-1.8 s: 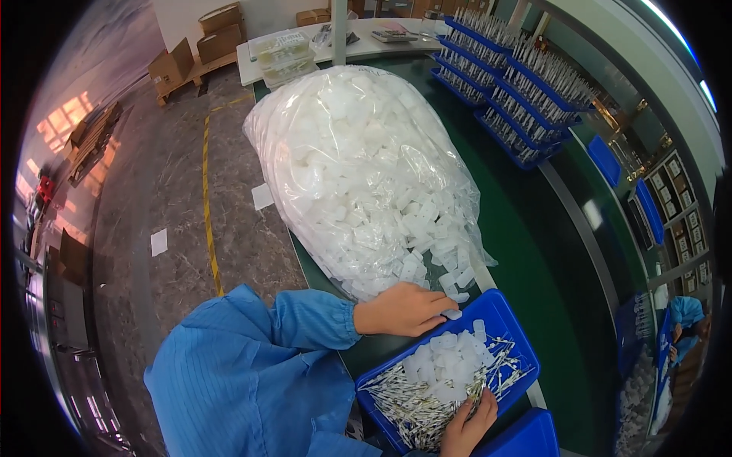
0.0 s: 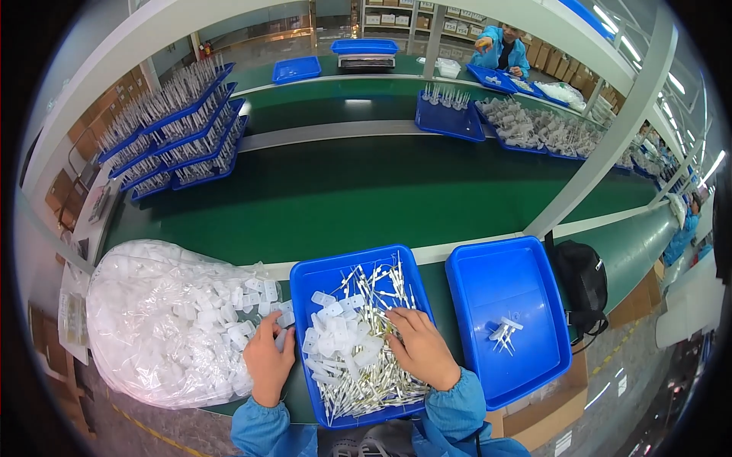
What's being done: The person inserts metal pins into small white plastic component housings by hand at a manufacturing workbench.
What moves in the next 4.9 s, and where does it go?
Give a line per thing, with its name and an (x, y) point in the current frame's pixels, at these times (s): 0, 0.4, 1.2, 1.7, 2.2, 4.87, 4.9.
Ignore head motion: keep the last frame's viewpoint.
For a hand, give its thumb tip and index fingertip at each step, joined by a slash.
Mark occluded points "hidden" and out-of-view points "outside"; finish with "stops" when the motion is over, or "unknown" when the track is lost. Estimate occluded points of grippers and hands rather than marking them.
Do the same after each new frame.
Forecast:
white plastic housing: (281, 337) (280, 339) (280, 340) hidden hidden (360, 240) (359, 242)
left hand: (289, 333)/(277, 314) (289, 333)/(277, 312) (292, 336)/(283, 318) (314, 255)/(315, 251) (322, 241)/(314, 226) (373, 253)/(367, 245) (372, 259)/(366, 251)

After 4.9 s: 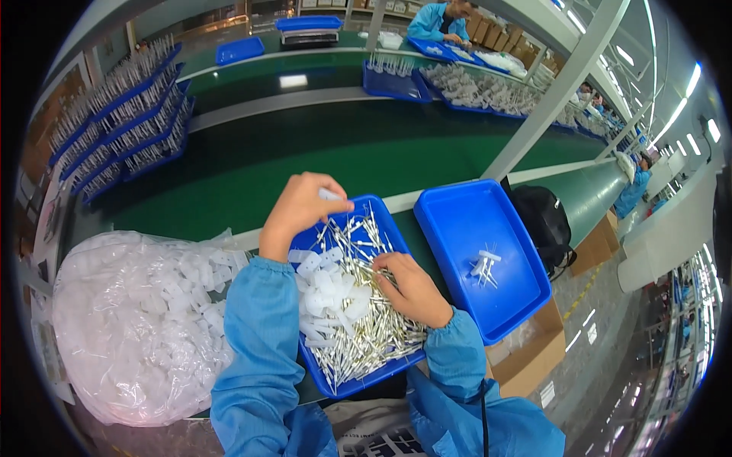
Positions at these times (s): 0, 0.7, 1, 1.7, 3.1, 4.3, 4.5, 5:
white plastic housing: (331, 195) (321, 297) (319, 351) hidden hidden hidden hidden (296, 351)
pile of white plastic housings: (329, 294) (329, 294) (329, 294) (318, 277) (320, 266) stops
left hand: (346, 211)/(338, 204) (381, 314)/(381, 304) (343, 343)/(327, 348) (344, 352)/(332, 359) (375, 374)/(350, 386) (347, 397)/(343, 388) (325, 364)/(324, 349) (305, 356)/(280, 342)
right hand: (380, 280)/(381, 270) (386, 282)/(384, 267) (375, 294)/(369, 287) (353, 275)/(347, 245) (345, 259)/(347, 259) (368, 313)/(359, 306) (413, 294)/(401, 286) (319, 328)/(315, 313)

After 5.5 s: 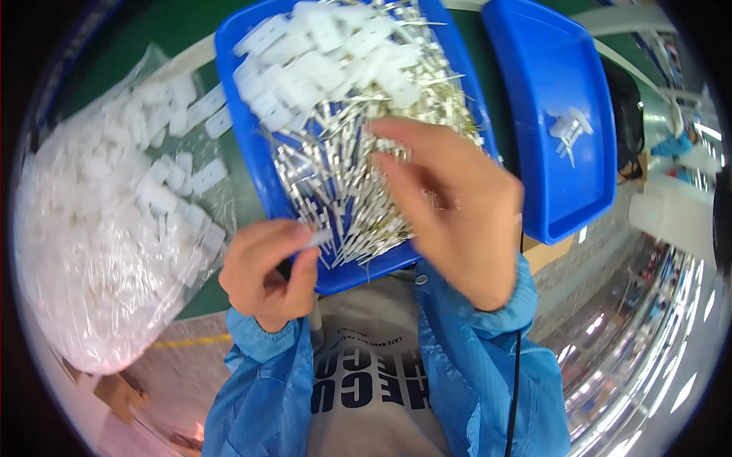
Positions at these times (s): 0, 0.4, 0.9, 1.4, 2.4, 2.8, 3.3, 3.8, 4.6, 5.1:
white plastic housing: (315, 239) (352, 226) (323, 243) (346, 198) (315, 174) (314, 174) (319, 176) (314, 180) (318, 196) (310, 223)
metal pin with white sleeve: hidden (503, 157) (495, 143) (522, 247) (364, 204) (383, 200) (365, 226) (359, 218) (342, 198) (339, 222)
left hand: (315, 241)/(298, 228) (349, 236)/(351, 224) (329, 239)/(321, 228) (341, 207)/(336, 184) (308, 193)/(298, 166) (307, 195)/(298, 168) (313, 198)/(299, 172) (308, 200)/(299, 175) (316, 218)/(299, 195) (311, 247)/(290, 213)
right hand: (405, 159)/(401, 132) (502, 172)/(510, 147) (509, 156)/(512, 155) (513, 249)/(537, 223) (362, 218)/(361, 215) (371, 216)/(372, 221) (358, 235)/(360, 240) (352, 230)/(352, 232) (343, 217)/(338, 204) (335, 231)/(332, 226)

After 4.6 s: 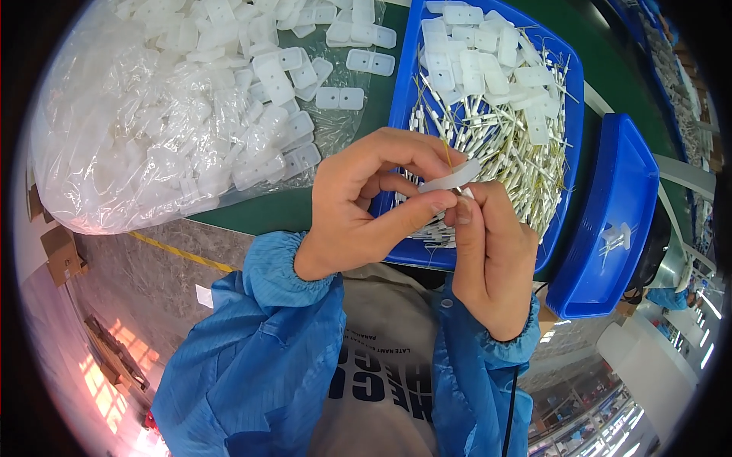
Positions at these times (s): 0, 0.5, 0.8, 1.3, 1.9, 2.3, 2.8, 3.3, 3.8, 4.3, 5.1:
white plastic housing: (450, 178) (447, 197) (451, 217) (423, 249) (372, 178) (373, 158) (378, 159) (382, 165) (391, 175) (384, 181) (404, 209)
metal pin with white sleeve: (463, 192) (459, 210) (450, 228) (408, 259) (362, 209) (363, 187) (374, 194) (381, 197) (384, 204) (386, 221) (382, 246)
metal pin with white sleeve: hidden hidden hidden hidden hidden hidden (427, 203) (428, 214) (416, 189) (406, 196) (403, 222)
left hand: (433, 195)/(435, 167) (438, 218)/(430, 178) (436, 235)/(430, 205) (405, 270)/(403, 235) (360, 188)/(372, 154) (371, 180)/(367, 143) (372, 180)/(359, 143) (376, 180)/(363, 148) (373, 192)/(370, 162) (379, 197)/(376, 164) (394, 229)/(387, 203)
right hand: (454, 207)/(456, 195) (453, 216)/(448, 209) (438, 231)/(441, 220) (389, 259)/(413, 257) (456, 144)/(464, 133) (445, 143)/(453, 130) (413, 217)/(421, 195) (409, 222)/(414, 221) (414, 204)/(413, 196) (397, 213)/(399, 199) (392, 232)/(402, 218)

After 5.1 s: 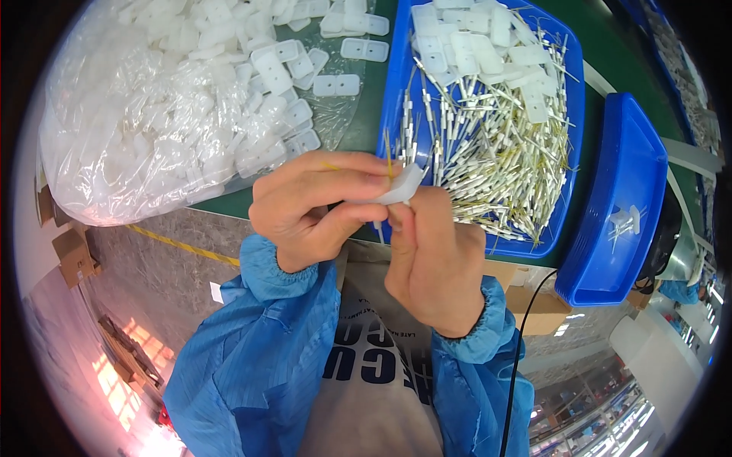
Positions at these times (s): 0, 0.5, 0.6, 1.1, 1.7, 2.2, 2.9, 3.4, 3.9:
white plastic housing: (397, 189) (644, 228) (634, 225) (641, 230) hidden hidden hidden hidden hidden
metal pin with white sleeve: (377, 226) (633, 240) hidden hidden hidden hidden hidden hidden hidden
white plastic housing: (432, 55) (432, 55) (432, 55) (428, 72) (412, 121) (420, 126) (432, 135) (428, 160) (397, 207)
metal pin with white sleeve: hidden hidden hidden hidden (517, 182) (446, 165) (449, 175) (447, 177) (390, 208)
left hand: (389, 209)/(379, 182) (454, 99)/(426, 61) (443, 74)/(418, 37) (405, 88)/(413, 65) (402, 135)/(406, 100) (401, 142)/(401, 109) (416, 159)/(412, 126) (419, 183)/(422, 147) (374, 232)/(367, 196)
right hand: (388, 213)/(396, 198) (650, 247)/(641, 229) (644, 239)/(637, 232) (485, 152)/(499, 154) (504, 184)/(509, 161) (444, 182)/(446, 170) (438, 180)/(448, 175) (430, 186)/(436, 175) (370, 224)/(393, 214)

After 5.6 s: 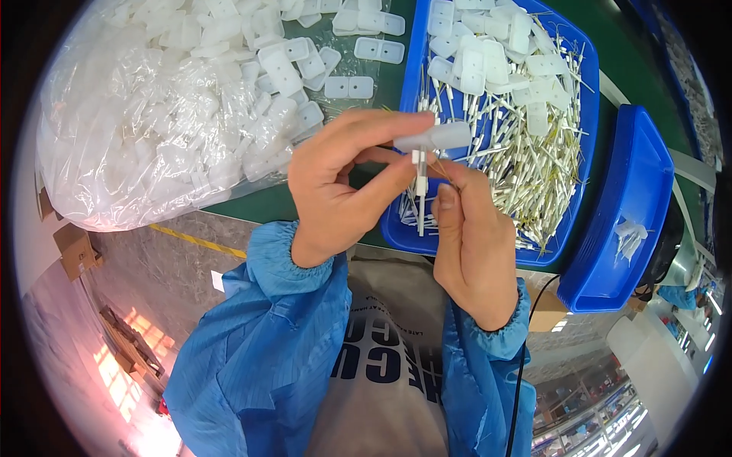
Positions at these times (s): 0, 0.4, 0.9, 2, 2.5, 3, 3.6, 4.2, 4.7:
white plastic housing: (433, 138) (440, 149) (457, 157) (438, 177) (468, 213) (631, 232) hidden hidden hidden
metal pin with white sleeve: (421, 183) (427, 190) (425, 191) (412, 222) (449, 251) hidden hidden hidden hidden
metal pin with white sleeve: (446, 177) (470, 186) (470, 199) (442, 194) (472, 222) hidden hidden hidden hidden
white plastic housing: hidden hidden hidden hidden hidden (463, 71) (418, 140) (413, 119) (416, 121)
metal pin with white sleeve: hidden hidden hidden hidden hidden hidden (531, 173) (443, 184) (446, 167)
left hand: (401, 157)/(413, 113) (411, 166)/(426, 131) (415, 162)/(436, 145) (424, 197)/(424, 168) (416, 281)/(455, 199) (461, 87)/(480, 43) (396, 137)/(438, 115) (391, 124)/(398, 82) (393, 139)/(398, 90)
right hand: (438, 195)/(442, 162) (457, 185)/(462, 181) (443, 189)/(451, 183) (425, 208)/(428, 185) (446, 246)/(466, 241) (662, 267)/(659, 259) (533, 185)/(541, 175) (424, 183)/(435, 161) (429, 181)/(436, 168)

